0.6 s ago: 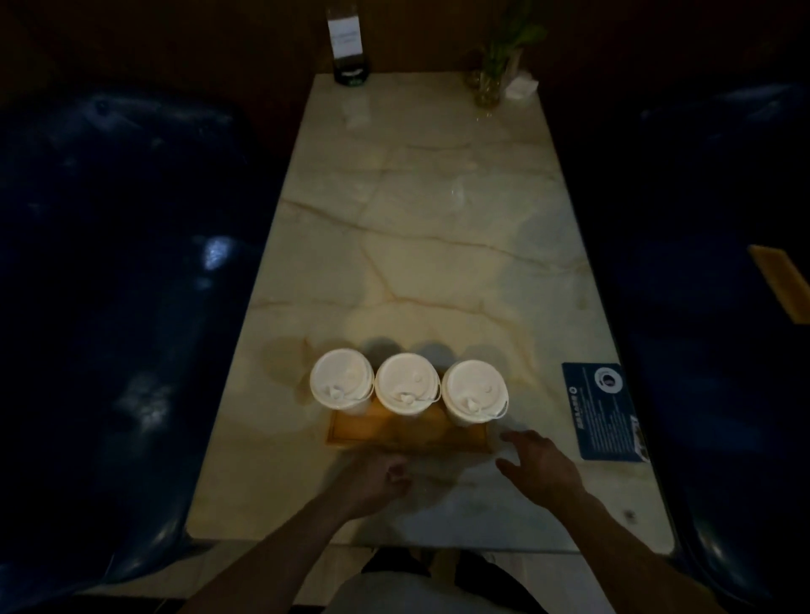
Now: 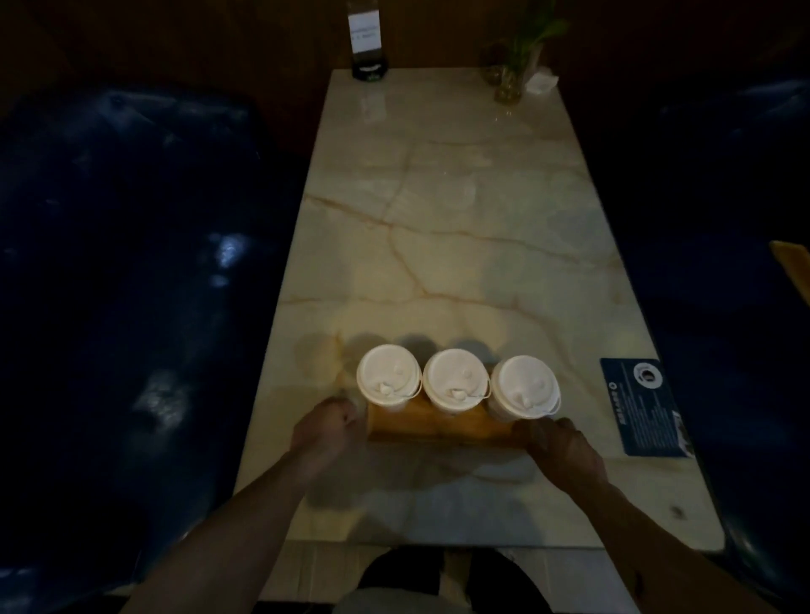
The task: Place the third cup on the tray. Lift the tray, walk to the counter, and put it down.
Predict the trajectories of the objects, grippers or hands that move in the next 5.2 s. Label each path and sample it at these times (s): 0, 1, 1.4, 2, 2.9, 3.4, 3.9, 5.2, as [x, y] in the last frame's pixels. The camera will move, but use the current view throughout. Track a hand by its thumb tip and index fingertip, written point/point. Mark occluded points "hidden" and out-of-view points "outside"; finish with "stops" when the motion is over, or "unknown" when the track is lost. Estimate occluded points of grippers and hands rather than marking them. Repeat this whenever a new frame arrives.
wooden tray: [448, 420] [448, 424] [449, 423] [444, 434] [432, 588] outside outside hidden
white lidded paper cup: [390, 379] [386, 379] [386, 376] [363, 397] outside outside hidden hidden
white lidded cup with dark drawing: [456, 382] [454, 383] [456, 380] [444, 391] [390, 585] outside hidden hidden
white lidded paper cup: [524, 389] [524, 390] [528, 389] [525, 390] [480, 509] outside outside hidden
left hand: [362, 419]/[357, 419] [368, 413]/[365, 403] [366, 411]/[364, 406] [347, 440]/[344, 436] outside outside outside unknown
right hand: [525, 446]/[524, 426] [536, 427]/[537, 434] [536, 429]/[539, 427] [535, 433]/[537, 424] [504, 494]/[494, 487] outside outside unknown

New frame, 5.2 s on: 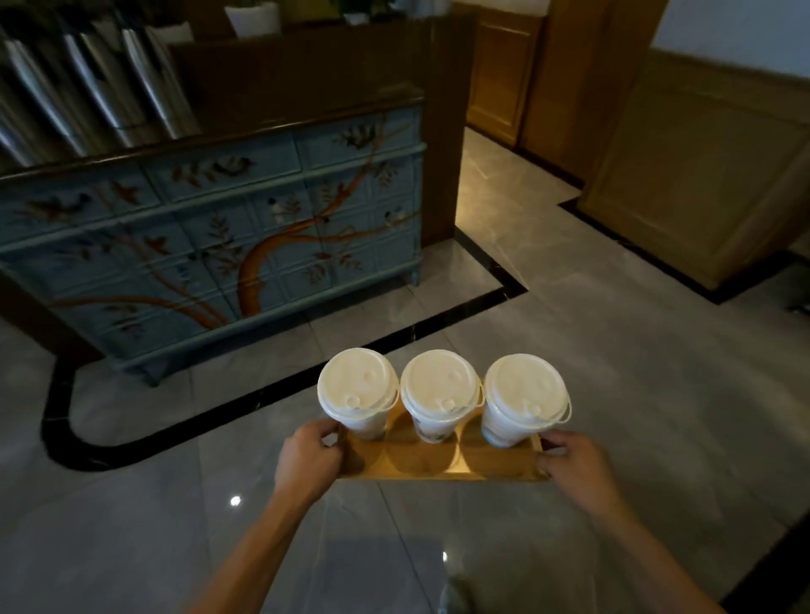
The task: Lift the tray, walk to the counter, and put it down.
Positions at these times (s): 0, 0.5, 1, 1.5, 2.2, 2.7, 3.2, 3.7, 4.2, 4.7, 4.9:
wooden tray: [439, 452] [406, 371] [340, 314] [283, 263] [278, 202] [282, 151] [265, 122] [254, 108] [262, 110] stops
white lidded paper cup: [358, 394] [322, 335] [262, 286] [212, 239] [216, 182] [224, 128] [213, 99] [208, 88] [218, 92] stops
white lidded cup with dark drawing: [439, 395] [394, 322] [327, 272] [273, 226] [266, 173] [268, 121] [254, 92] [245, 82] [253, 86] stops
white lidded paper cup: [521, 399] [462, 307] [387, 254] [327, 210] [310, 157] [309, 109] [291, 81] [277, 71] [284, 76] stops
left hand: [338, 446]/[350, 419] [310, 386]/[321, 367] [254, 329]/[267, 323] [208, 274]/[217, 263] [215, 215]/[228, 207] [223, 159]/[233, 156] [212, 127]/[220, 123] [203, 115]/[210, 120] [214, 115]/[220, 117] stops
right hand: [529, 457]/[516, 441] [480, 355]/[469, 345] [399, 291]/[395, 286] [347, 249]/[341, 244] [332, 194]/[329, 186] [328, 144]/[328, 145] [308, 116]/[307, 115] [294, 103]/[287, 98] [301, 103]/[299, 105] [302, 102]/[299, 101] [302, 99]/[298, 98]

